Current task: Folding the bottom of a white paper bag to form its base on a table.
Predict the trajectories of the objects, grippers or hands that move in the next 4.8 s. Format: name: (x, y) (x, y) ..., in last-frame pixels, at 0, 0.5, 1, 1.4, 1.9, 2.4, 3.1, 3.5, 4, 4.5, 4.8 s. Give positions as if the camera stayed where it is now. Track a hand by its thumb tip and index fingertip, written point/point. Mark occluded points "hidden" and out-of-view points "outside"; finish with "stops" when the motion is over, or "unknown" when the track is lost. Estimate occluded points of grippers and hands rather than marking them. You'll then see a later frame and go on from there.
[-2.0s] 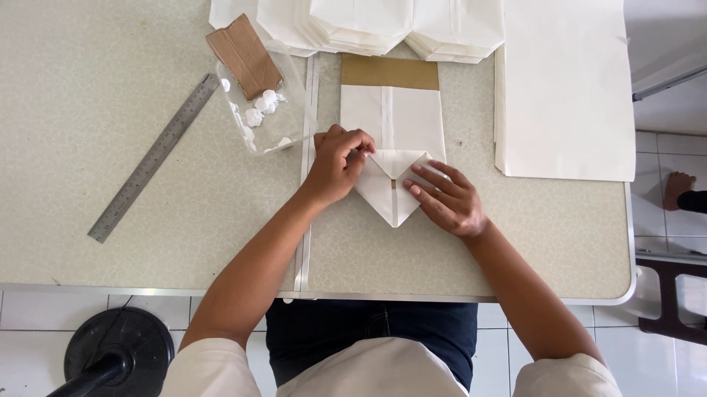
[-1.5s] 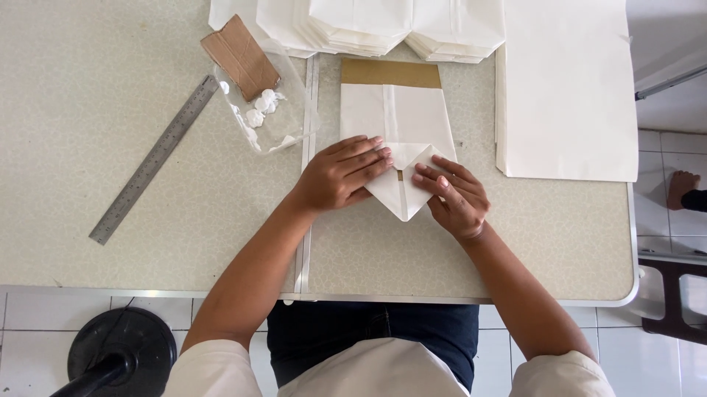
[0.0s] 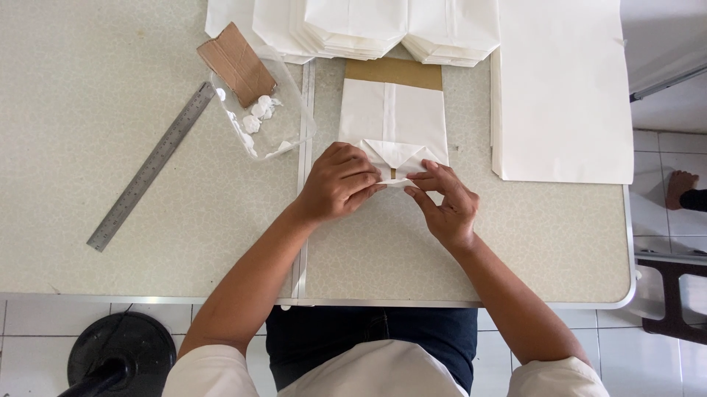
white paper bag with brown cardboard insert: (393, 128) (390, 135) (390, 134) (389, 133) (392, 132) (392, 134) (393, 134) (393, 134) (385, 137) stops
left hand: (386, 185)/(381, 184) (377, 198)/(366, 199) (374, 190)/(366, 191) (374, 188)/(368, 187) (373, 183)/(368, 184) (377, 181)/(362, 183) (360, 197)/(359, 188) (354, 197)/(358, 187) (371, 204)/(360, 196) (379, 205)/(359, 203) (373, 191)/(360, 195)
right hand: (407, 186)/(427, 161) (400, 200)/(406, 169) (396, 193)/(400, 164) (396, 192)/(398, 160) (393, 190)/(398, 154) (393, 178)/(403, 143) (405, 204)/(395, 157) (408, 204)/(391, 156) (387, 208)/(390, 149) (393, 208)/(393, 153) (389, 193)/(393, 148)

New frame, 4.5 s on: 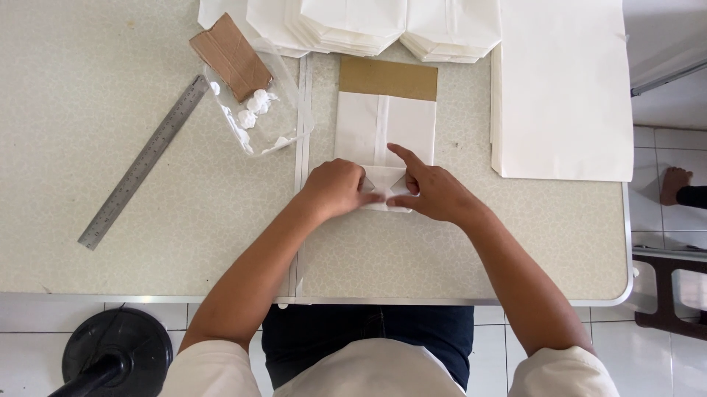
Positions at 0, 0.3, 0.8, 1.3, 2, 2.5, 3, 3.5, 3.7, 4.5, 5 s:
left hand: (378, 202)/(357, 201) (372, 188)/(358, 192) (357, 206)/(355, 203) (366, 207)/(356, 201) (371, 199)/(357, 191) (376, 187)/(357, 196) (380, 181)/(355, 187) (360, 205)/(354, 197) (354, 209)/(351, 203) (353, 206)/(355, 166) (358, 205)/(355, 166)
right hand: (392, 206)/(392, 149) (388, 190)/(392, 144) (405, 210)/(391, 156) (388, 214)/(387, 150) (386, 205)/(388, 143) (382, 188)/(397, 124) (388, 192)/(401, 121) (400, 210)/(397, 141) (408, 214)/(397, 146) (404, 214)/(400, 135) (390, 209)/(386, 136)

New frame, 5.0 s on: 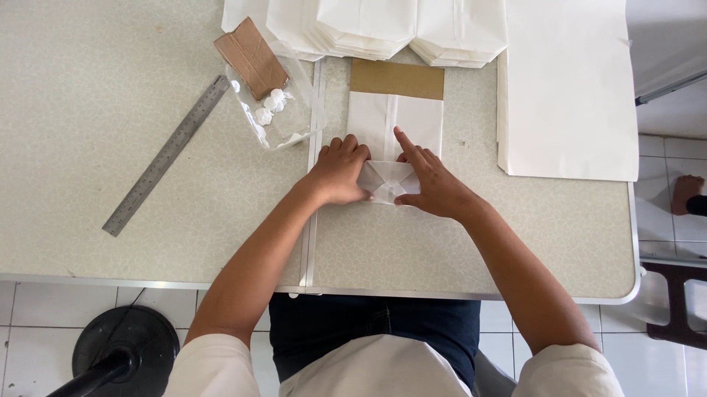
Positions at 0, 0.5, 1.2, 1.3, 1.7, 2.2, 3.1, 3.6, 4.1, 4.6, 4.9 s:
left hand: (368, 200)/(366, 162) (377, 192)/(371, 170) (385, 185)/(381, 176) (385, 186)/(380, 177) (385, 183)/(376, 180) (385, 174)/(378, 180) (378, 187)/(374, 187) (382, 202)/(382, 191) (378, 204)/(376, 190) (381, 205)/(371, 185) (384, 209)/(384, 165)
right hand: (399, 204)/(396, 132) (401, 195)/(410, 127) (399, 189)/(406, 127) (399, 188)/(405, 128) (400, 188)/(405, 133) (403, 180)/(414, 130) (407, 190)/(411, 143) (397, 200)/(393, 149) (397, 205)/(399, 139) (405, 202)/(419, 136) (384, 174)/(429, 107)

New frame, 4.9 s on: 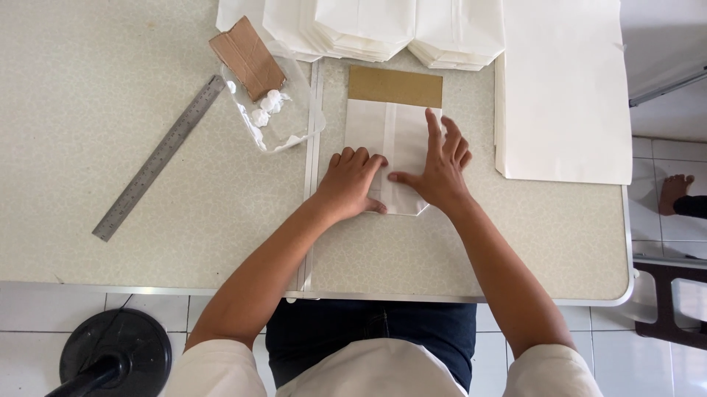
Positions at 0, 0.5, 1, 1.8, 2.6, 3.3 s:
left hand: (383, 212)/(383, 168) (384, 215)/(384, 160) (382, 213)/(384, 158) (379, 210)/(379, 160) (380, 213)/(372, 176) (386, 210)/(374, 149)
right hand: (383, 177)/(428, 110) (379, 127)/(427, 68) (386, 99)/(425, 49) (385, 181)/(433, 120) (382, 107)/(440, 56) (386, 169)/(435, 119)

